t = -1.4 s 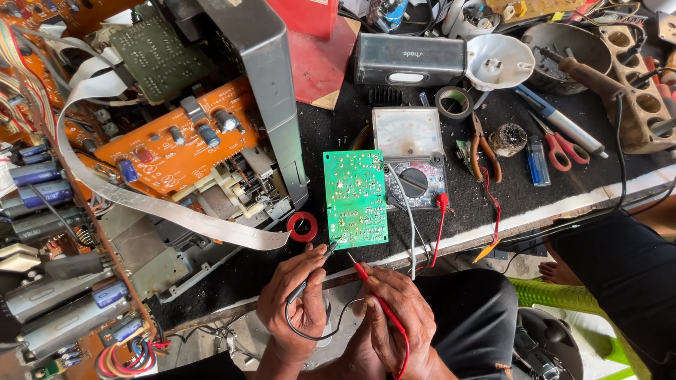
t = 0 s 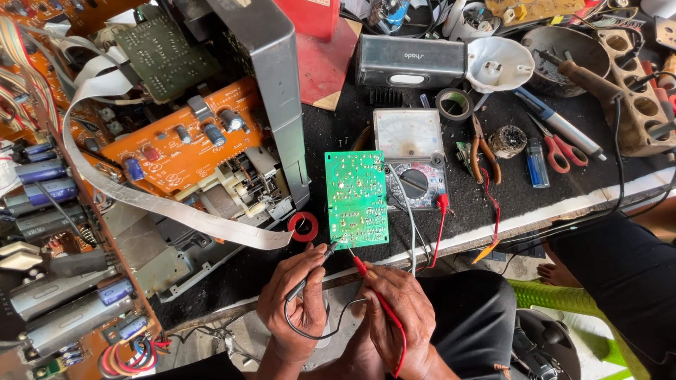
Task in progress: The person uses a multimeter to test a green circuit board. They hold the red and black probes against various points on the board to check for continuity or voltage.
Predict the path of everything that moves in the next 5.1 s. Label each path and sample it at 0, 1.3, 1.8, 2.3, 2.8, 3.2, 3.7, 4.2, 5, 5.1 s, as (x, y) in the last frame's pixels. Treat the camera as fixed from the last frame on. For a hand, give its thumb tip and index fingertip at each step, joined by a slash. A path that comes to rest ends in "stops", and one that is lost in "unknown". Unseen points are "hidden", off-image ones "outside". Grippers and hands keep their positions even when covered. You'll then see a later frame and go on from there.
right hand: (368, 294)/(368, 278) (362, 287)/(362, 272) (364, 286)/(364, 272) (366, 282)/(367, 267) (367, 279)/(363, 264) (368, 277)/(364, 263) (370, 279)/(366, 262) (366, 277)/(364, 263) stops

